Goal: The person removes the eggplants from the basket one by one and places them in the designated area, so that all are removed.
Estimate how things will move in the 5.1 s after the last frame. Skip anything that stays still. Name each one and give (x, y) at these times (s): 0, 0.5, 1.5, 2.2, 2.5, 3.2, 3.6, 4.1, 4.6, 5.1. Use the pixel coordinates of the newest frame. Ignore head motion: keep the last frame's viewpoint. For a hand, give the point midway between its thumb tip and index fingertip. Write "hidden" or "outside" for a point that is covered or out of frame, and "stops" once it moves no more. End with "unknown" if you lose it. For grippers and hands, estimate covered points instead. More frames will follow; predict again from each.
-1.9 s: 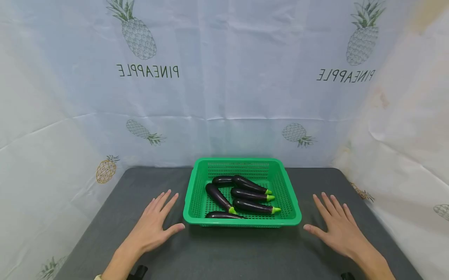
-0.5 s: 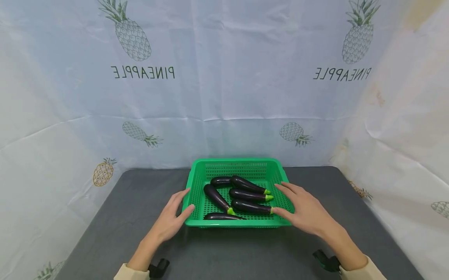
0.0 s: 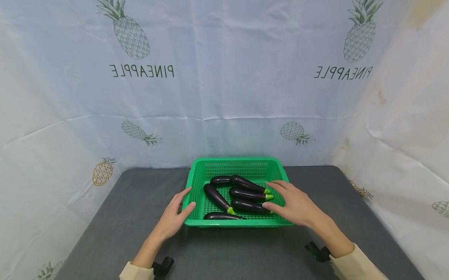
dark purple eggplant: (253, 207) (253, 207) (253, 207) (244, 203) (243, 204) (243, 203) (244, 201) (248, 196) (256, 191) (266, 185)
right hand: (266, 196) (257, 196) (245, 202) (243, 208) (242, 209) (243, 207) (244, 205) (247, 201) (255, 197) (266, 192)

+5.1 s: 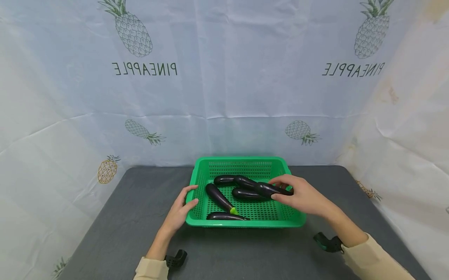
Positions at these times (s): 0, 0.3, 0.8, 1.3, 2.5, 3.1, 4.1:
dark purple eggplant: (272, 191) (280, 187) (294, 182) (306, 178) (309, 184) (310, 191) (327, 210)
right hand: (271, 193) (280, 190) (294, 184) (306, 180) (308, 187) (307, 191) (304, 171)

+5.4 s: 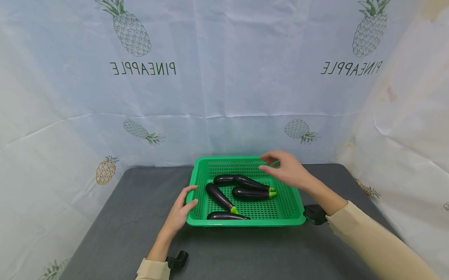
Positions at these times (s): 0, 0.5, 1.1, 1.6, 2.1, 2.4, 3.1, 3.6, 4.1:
dark purple eggplant: (253, 184) (253, 184) (253, 184) (250, 185) (247, 184) (246, 182) (246, 177) (248, 172) (254, 170)
right hand: (261, 165) (250, 161) (244, 171) (243, 180) (245, 185) (243, 183) (244, 176) (248, 172) (255, 170)

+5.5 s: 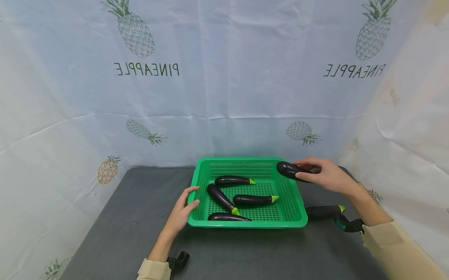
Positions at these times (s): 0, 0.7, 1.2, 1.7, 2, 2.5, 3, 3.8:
dark purple eggplant: (296, 171) (311, 173) (315, 178) (315, 187) (315, 191) (314, 196) (314, 195) (319, 196)
right hand: (298, 171) (312, 172) (316, 178) (315, 189) (313, 193) (313, 197) (315, 192) (314, 183)

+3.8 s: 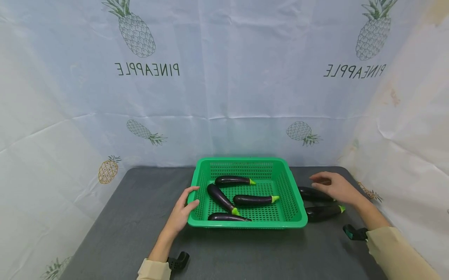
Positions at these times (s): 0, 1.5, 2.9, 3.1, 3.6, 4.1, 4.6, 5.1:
right hand: (314, 184) (278, 179) (245, 194) (245, 196) (245, 201) (245, 206) (245, 205) (252, 201)

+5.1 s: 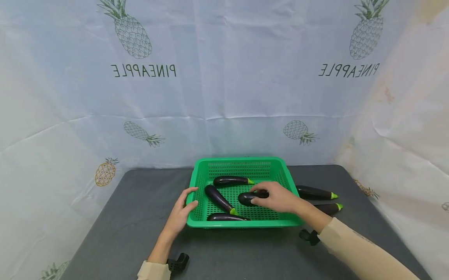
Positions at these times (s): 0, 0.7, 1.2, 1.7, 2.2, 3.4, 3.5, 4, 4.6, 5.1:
dark purple eggplant: (254, 198) (267, 190) (284, 185) (302, 180) (313, 182) (315, 197) (315, 196) (313, 195) stops
right hand: (251, 200) (264, 191) (282, 185) (300, 179) (313, 182) (309, 197) (309, 198) (311, 195) (310, 188) (301, 191)

